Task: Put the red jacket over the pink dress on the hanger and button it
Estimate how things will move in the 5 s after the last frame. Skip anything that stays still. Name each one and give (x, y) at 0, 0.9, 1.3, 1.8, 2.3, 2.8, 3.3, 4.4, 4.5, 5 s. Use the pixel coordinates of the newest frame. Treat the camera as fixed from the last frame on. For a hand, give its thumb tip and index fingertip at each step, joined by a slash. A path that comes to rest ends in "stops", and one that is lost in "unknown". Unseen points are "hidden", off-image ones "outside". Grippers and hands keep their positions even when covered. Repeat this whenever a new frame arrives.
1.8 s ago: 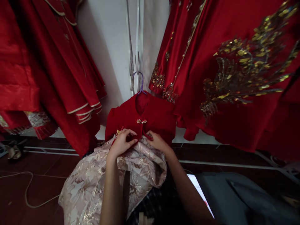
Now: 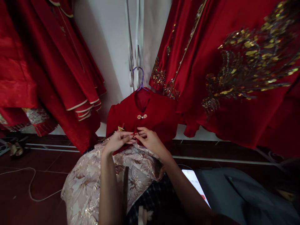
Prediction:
left hand: (134, 137)/(136, 136) (126, 128)/(124, 126) (126, 129)/(125, 126) (126, 129)/(125, 127) (118, 147)/(123, 139) (123, 140)/(122, 140) (122, 143)/(123, 140) (124, 143)/(124, 141) stops
right hand: (136, 137)/(136, 130) (133, 128)/(135, 122) (129, 127)/(129, 122) (129, 126)/(129, 122) (149, 135)/(148, 137) (142, 145)/(145, 142) (139, 136)/(140, 133) (130, 141)/(128, 141) (130, 141)/(128, 142) (129, 143)/(126, 143)

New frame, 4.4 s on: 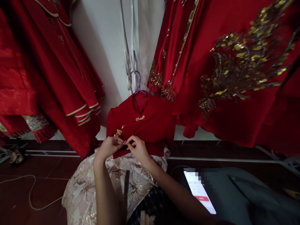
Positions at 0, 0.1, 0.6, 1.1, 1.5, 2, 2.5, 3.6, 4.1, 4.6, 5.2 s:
left hand: (123, 147)/(124, 145) (124, 147)/(124, 145) (122, 148)/(124, 146) (113, 146)/(111, 144) unknown
right hand: (129, 144)/(128, 144) (129, 145)/(128, 145) (129, 146)/(126, 146) (144, 131)/(140, 130) (135, 141)/(132, 140) (133, 145)/(131, 141) (132, 146)/(131, 140) (132, 157)/(133, 147) (129, 152)/(132, 150) (133, 154)/(136, 152) (140, 157)/(140, 155)

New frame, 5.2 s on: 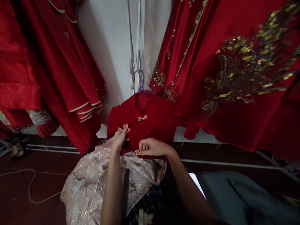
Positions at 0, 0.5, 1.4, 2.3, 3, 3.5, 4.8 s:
red jacket with floral clasps: (142, 122) (143, 122) (144, 110) (129, 125) (115, 143) stops
pink brocade dress: (118, 181) (118, 181) (118, 181) (132, 160) (133, 162) (129, 168) (133, 162)
left hand: (129, 126)/(132, 132) (145, 119)/(145, 117) (125, 113)/(125, 102) (110, 125)/(110, 126) (113, 114)/(113, 113) (112, 124)/(112, 126) (145, 126)/(144, 127)
right hand: (140, 156)/(141, 154) (157, 155)/(158, 153) (146, 109)/(158, 106) (175, 104)/(173, 114) (184, 107)/(183, 107) (173, 134)/(169, 133) (186, 102)/(184, 101)

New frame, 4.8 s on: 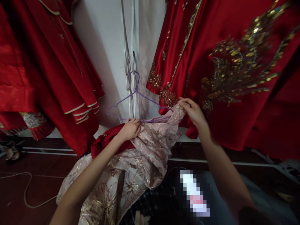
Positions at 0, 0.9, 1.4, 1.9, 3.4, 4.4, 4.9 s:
red jacket with floral clasps: (107, 141) (107, 141) (107, 141) (107, 141) (108, 144) (106, 132) (116, 126)
left hand: (141, 127)/(140, 128) (105, 122)/(105, 123) (104, 121)/(105, 122) (107, 115)/(108, 115) (103, 132)/(102, 132) (107, 105)/(107, 108) (129, 96)/(128, 99)
right hand: (180, 103)/(179, 102) (167, 99)/(169, 104) (167, 99)/(169, 104) (166, 99)/(168, 104) (164, 101)/(167, 105) (165, 102)/(167, 107) (162, 105)/(164, 111)

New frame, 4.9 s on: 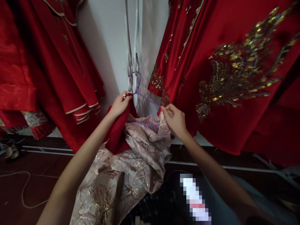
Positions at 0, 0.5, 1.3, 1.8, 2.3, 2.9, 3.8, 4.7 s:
red jacket with floral clasps: (118, 128) (116, 125) (114, 126) (121, 118) (126, 118) (132, 115) (136, 117) (137, 125)
pink brocade dress: (129, 165) (121, 172) (109, 182) stops
left hand: (131, 97)/(129, 101) (128, 106)/(127, 108) (126, 108)/(122, 111) (126, 109)/(121, 113) (125, 108)/(120, 112) (128, 109)/(124, 114) (125, 117)/(123, 114) (137, 129)/(133, 125)

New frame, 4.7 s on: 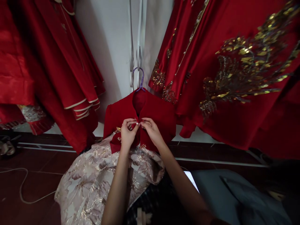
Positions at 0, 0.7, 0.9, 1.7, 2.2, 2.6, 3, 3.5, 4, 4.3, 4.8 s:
left hand: (139, 124)/(135, 121) (137, 126)/(140, 123) (137, 126)/(140, 123) (141, 124)/(143, 121) (142, 121)/(143, 120) (143, 121)/(144, 121) (141, 131)/(140, 121) (141, 135)/(147, 126) (148, 134)/(149, 125) (137, 139)/(141, 132) (123, 133)/(124, 128)
right hand: (141, 122)/(143, 120) (143, 123)/(143, 119) (143, 123)/(143, 119) (143, 121)/(144, 116) (145, 119)/(143, 112) (145, 120)/(141, 114) (143, 132)/(145, 123) (140, 146)/(139, 133) (158, 130)/(159, 124) (155, 133)/(154, 124) (142, 135)/(136, 131)

